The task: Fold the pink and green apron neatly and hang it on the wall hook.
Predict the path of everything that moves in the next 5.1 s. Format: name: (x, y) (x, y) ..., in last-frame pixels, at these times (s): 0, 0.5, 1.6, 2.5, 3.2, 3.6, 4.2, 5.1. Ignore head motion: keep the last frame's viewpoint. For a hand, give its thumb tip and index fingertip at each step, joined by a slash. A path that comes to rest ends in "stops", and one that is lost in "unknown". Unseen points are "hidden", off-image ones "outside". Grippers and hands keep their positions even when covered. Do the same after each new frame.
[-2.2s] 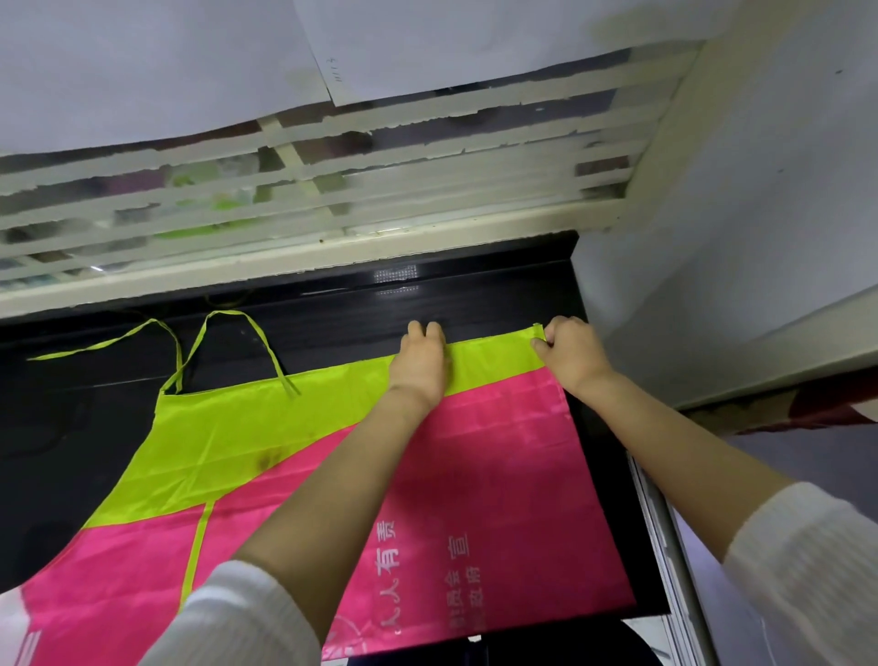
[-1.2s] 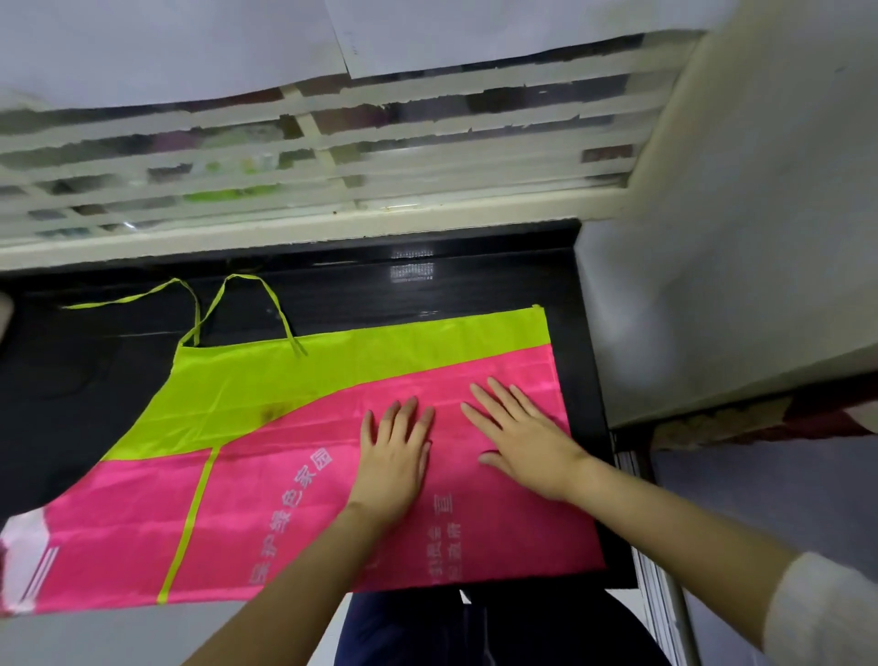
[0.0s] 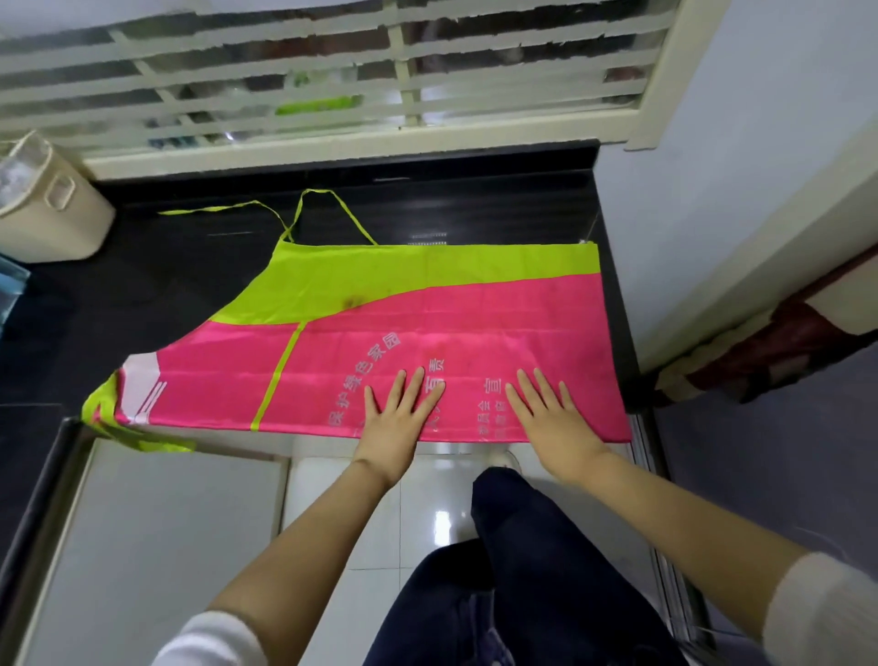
pink and green apron: (384, 343) (396, 349) (437, 343) (450, 336) (446, 331) (436, 323) (458, 308) (421, 304)
left hand: (396, 428)/(437, 373) (425, 417)/(448, 406) (456, 281)/(447, 274) (463, 274)/(457, 267) (443, 358)/(440, 323) (431, 324)/(427, 292) (300, 283)/(308, 281) (210, 319)/(218, 316)
right hand: (548, 427)/(511, 373) (589, 412)/(569, 413) (593, 268)/(604, 274) (617, 276)/(619, 251) (535, 296)/(506, 263) (459, 299)/(416, 267) (399, 290)/(405, 273) (314, 306)/(322, 291)

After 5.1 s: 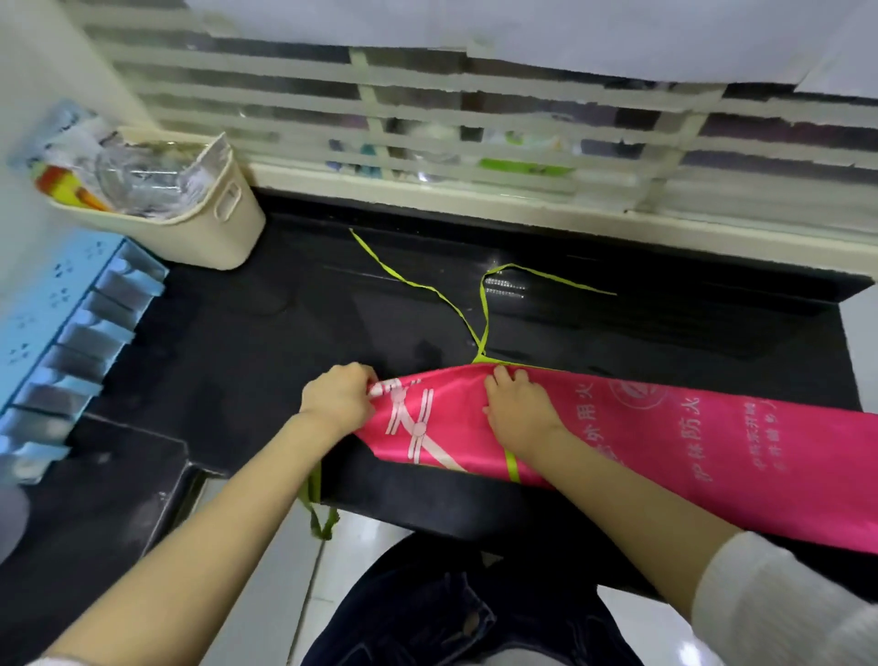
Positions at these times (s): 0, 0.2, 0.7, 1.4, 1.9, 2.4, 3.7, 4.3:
pink and green apron: (631, 446) (628, 443) (622, 438) (588, 429) (607, 436) (613, 437) (606, 430) (606, 426)
left hand: (372, 395)/(376, 389) (373, 358)/(359, 374) (348, 379)/(311, 343) (281, 348)/(279, 312) (455, 413)/(460, 371) (456, 395)/(471, 363) (457, 386)/(480, 342) (474, 401)/(466, 352)
right hand: (483, 399)/(489, 379) (479, 406)/(490, 380) (475, 405)/(487, 364) (466, 399)/(472, 359) (486, 438)/(496, 379) (503, 354)/(513, 346) (484, 470)/(496, 456) (505, 455)/(509, 445)

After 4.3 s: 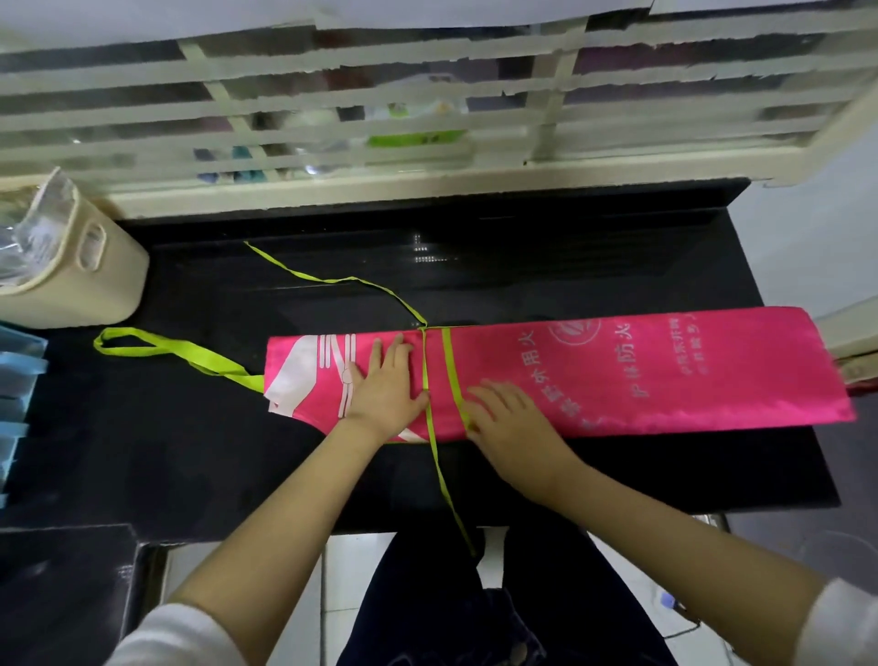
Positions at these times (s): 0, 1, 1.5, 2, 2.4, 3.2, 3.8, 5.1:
pink and green apron: (556, 378) (566, 379) (559, 379) (557, 381) (491, 365) (402, 378) (395, 390) (400, 401)
left hand: (427, 389)/(407, 342) (611, 412)/(593, 370) (714, 402)/(709, 362) (743, 305)/(736, 335) (573, 285)/(584, 306) (336, 363)/(336, 370) (306, 382)/(297, 387) (285, 368)/(277, 363)
right hand: (469, 434)/(471, 422) (767, 351)/(786, 311) (797, 364)/(787, 367) (768, 304)/(759, 295) (635, 316)/(615, 294) (491, 350)/(478, 312) (408, 373)/(390, 334) (353, 343)/(362, 336)

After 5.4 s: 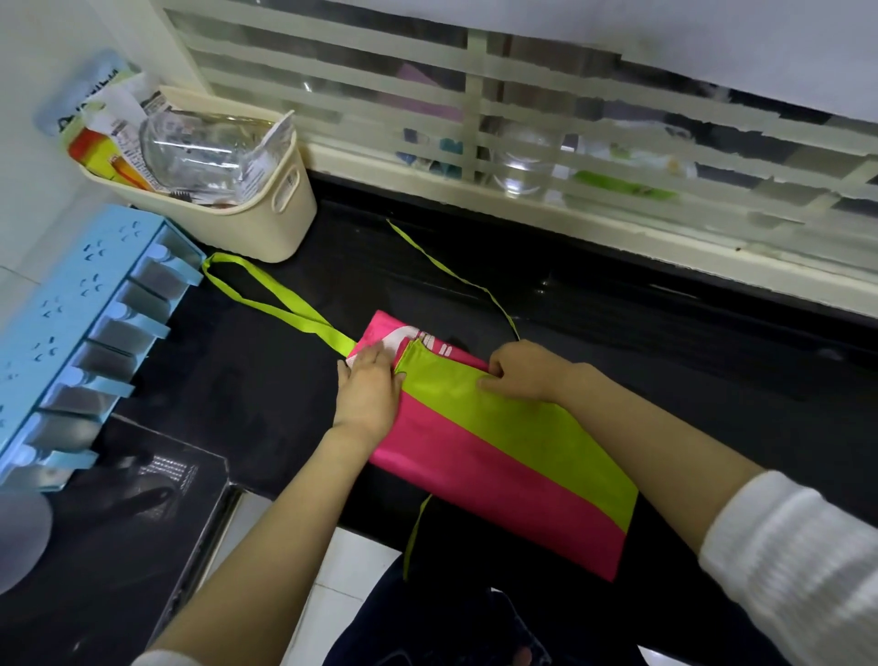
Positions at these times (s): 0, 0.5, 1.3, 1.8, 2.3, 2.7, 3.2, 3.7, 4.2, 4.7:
pink and green apron: (494, 439) (481, 426) (467, 425) (478, 427) (491, 419) (563, 480) (576, 483) (587, 499) (632, 563) (636, 525)
left hand: (400, 366)/(388, 340) (381, 340)/(367, 340) (422, 373)/(411, 340) (426, 378)/(412, 340) (494, 479)/(490, 453) (549, 520)/(557, 477) (482, 515)/(496, 529) (529, 575)/(556, 501) (547, 620)/(601, 581) (574, 578)/(591, 591)
right hand: (479, 379)/(506, 385) (480, 365)/(493, 360) (478, 365)/(494, 358) (494, 434)/(496, 395) (529, 431)/(535, 377) (617, 513)/(581, 458) (605, 494)/(557, 461) (612, 520)/(575, 477) (713, 636)/(661, 571) (696, 548)/(693, 546)

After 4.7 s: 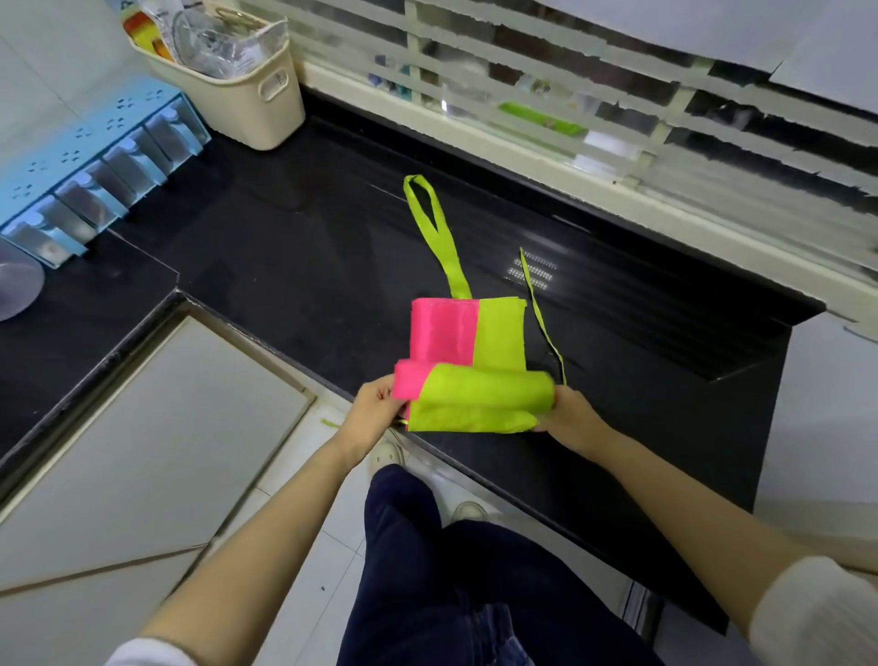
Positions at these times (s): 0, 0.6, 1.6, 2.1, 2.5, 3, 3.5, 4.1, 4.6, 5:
pink and green apron: (471, 368) (483, 371) (488, 390) (488, 390) (488, 390) (493, 419) (503, 412) (505, 416) (506, 423) (511, 423)
left hand: (411, 399)/(418, 404) (431, 390)/(415, 409) (489, 399)/(479, 352) (486, 399)/(473, 349) (494, 434)/(476, 401) (418, 484)/(470, 426) (464, 425)/(458, 409) (462, 395)/(441, 401) (514, 464)/(489, 404) (512, 462)/(506, 389)
right hand: (524, 408)/(526, 414) (526, 392)/(543, 418) (528, 409)/(516, 368) (499, 389)/(508, 338) (493, 421)/(506, 382) (509, 490)/(506, 411) (541, 427)/(538, 431) (540, 395)/(559, 410) (540, 404)/(557, 434) (588, 417)/(603, 433)

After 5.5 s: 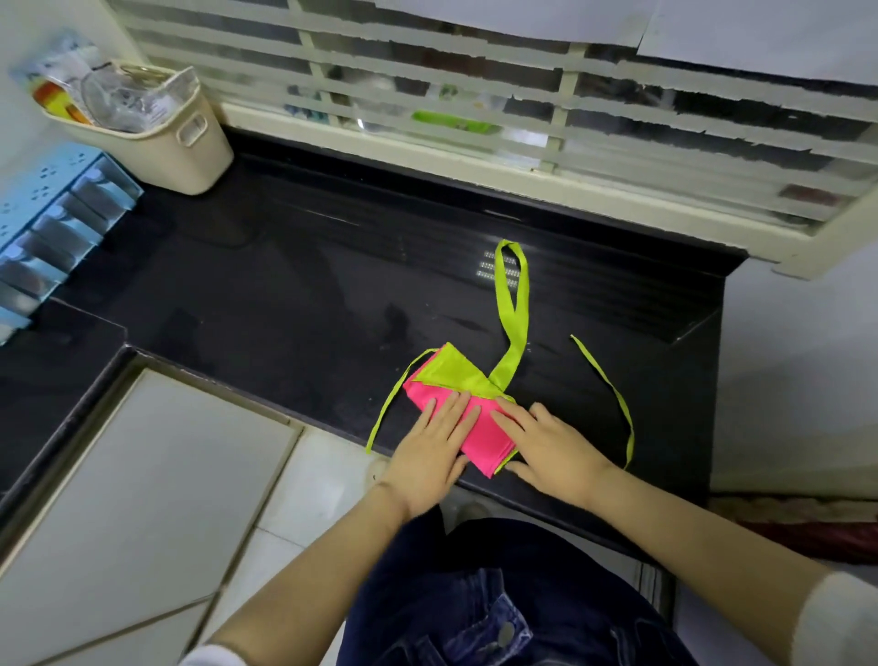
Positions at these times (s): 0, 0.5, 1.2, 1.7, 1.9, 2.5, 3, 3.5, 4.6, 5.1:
pink and green apron: (464, 409) (471, 417) (469, 407) (467, 402) (465, 399) (469, 396) (475, 390) (480, 392) (483, 393) (487, 388)
left hand: (472, 462)/(474, 411) (447, 449)/(472, 418) (458, 428)/(462, 422) (450, 388)/(429, 410) (446, 379)/(431, 396) (461, 404)/(456, 365) (470, 397)/(457, 356) (472, 396)/(457, 355) (476, 399)/(470, 346) (495, 398)/(479, 347)
right hand: (501, 458)/(487, 399) (498, 481)/(488, 418) (489, 456)/(481, 411) (476, 377)/(497, 393) (470, 367)/(498, 383) (473, 364)/(498, 378) (509, 421)/(508, 419) (527, 469)/(552, 484) (506, 425)/(506, 434) (503, 421)/(513, 407)

